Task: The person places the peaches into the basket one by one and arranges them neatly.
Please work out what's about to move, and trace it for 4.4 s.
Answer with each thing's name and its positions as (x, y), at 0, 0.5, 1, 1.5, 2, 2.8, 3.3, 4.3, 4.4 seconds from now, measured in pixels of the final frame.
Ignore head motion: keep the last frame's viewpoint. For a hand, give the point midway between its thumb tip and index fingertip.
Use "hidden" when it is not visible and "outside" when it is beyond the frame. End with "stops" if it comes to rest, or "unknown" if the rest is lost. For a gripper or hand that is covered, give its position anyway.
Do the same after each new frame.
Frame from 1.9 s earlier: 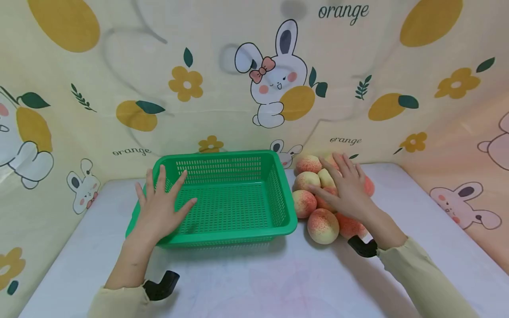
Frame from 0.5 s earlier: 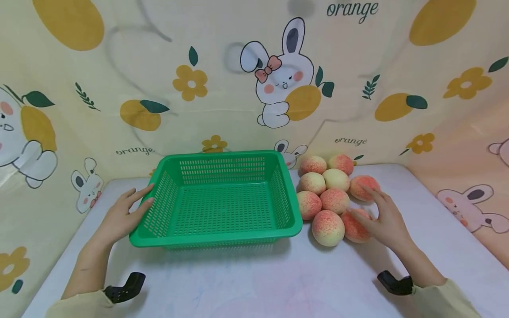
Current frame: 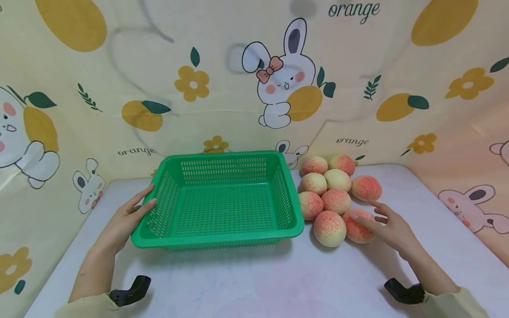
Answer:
red-pink peach: (360, 226) (360, 226) (365, 215) (355, 189) (316, 166) (276, 159) (259, 164) (257, 181) (257, 182)
right hand: (368, 208) (365, 215) (376, 206) (361, 178) (325, 154) (281, 150) (262, 156) (262, 174) (260, 172)

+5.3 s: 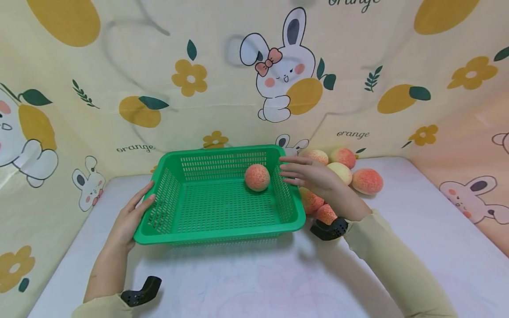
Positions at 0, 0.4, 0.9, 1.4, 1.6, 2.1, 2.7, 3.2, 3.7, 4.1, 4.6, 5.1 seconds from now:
pink and yellow peach: (330, 220) (330, 220) (330, 220) (330, 220) (330, 224) (331, 230) (332, 202) (318, 185) (294, 175) (276, 170) (256, 165) (236, 165)
right hand: (287, 164) (305, 174) (322, 188) (333, 201) (335, 205) (336, 218) (341, 191) (326, 174) (300, 163) (282, 160) (260, 156) (242, 155)

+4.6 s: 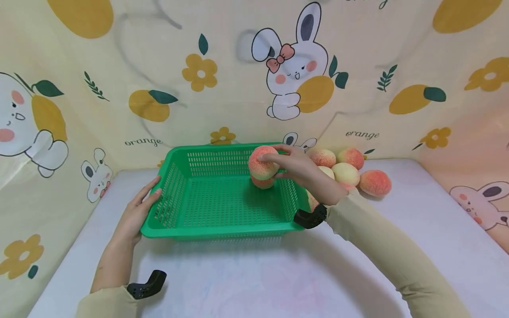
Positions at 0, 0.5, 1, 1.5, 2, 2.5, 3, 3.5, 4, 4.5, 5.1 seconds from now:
pink and yellow peach: (264, 163) (243, 163) (231, 171) (228, 181) (231, 182) stops
right hand: (268, 154) (249, 152) (235, 162) (234, 172) (236, 173) (236, 166) (248, 164) (272, 166) (293, 168) (314, 170) (320, 179)

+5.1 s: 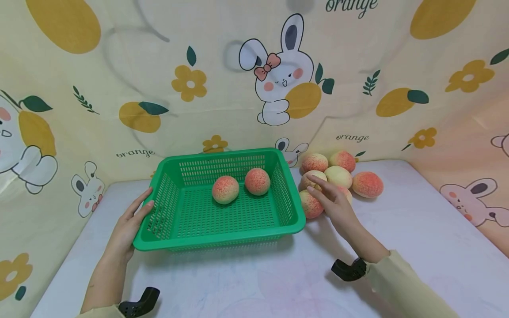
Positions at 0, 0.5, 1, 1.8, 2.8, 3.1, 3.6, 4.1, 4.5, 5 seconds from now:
pink and yellow peach: (311, 204) (312, 209) (316, 213) (317, 205) (288, 173) (271, 174) (254, 182) (245, 190) (239, 189) (234, 187)
right hand: (312, 182) (310, 195) (315, 209) (321, 198) (293, 162) (273, 164) (254, 173) (243, 181) (235, 182) (231, 179)

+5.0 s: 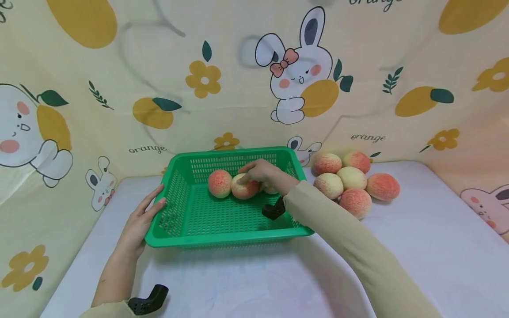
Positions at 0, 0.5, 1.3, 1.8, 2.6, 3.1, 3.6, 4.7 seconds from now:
pink and yellow peach: (245, 185) (246, 199) stops
right hand: (242, 177) (251, 170) (293, 167) (314, 169) (349, 173) (361, 183) (362, 191) (360, 193)

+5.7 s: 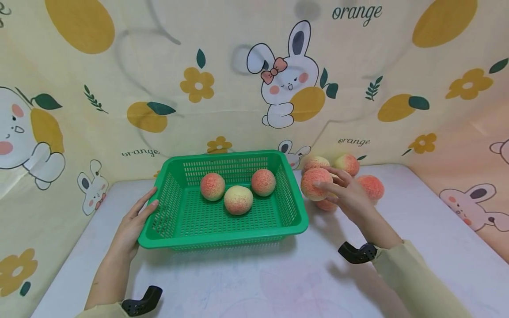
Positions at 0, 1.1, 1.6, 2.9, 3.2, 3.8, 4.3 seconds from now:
pink speckled peach: (317, 184) (278, 163) (257, 165) (238, 173) (240, 175) (231, 187) (236, 186)
right hand: (323, 173) (283, 154) (261, 157) (243, 164) (243, 167) (238, 178) (250, 168)

